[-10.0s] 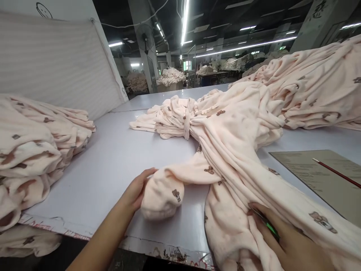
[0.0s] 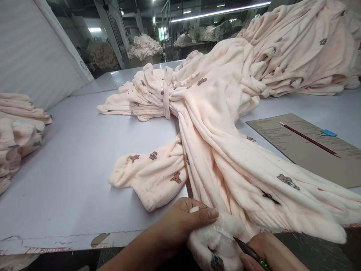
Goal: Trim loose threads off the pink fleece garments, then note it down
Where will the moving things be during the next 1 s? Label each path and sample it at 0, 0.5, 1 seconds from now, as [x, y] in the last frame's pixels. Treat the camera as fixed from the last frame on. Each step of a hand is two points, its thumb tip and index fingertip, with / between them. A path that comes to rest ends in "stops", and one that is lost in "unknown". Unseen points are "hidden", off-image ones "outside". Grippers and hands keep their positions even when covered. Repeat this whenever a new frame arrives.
pink fleece garment with bear print: [208, 207] [196, 196] [178, 166]
left hand: [217, 211]/[216, 231] [183, 200]/[171, 221] [247, 252]/[241, 223]

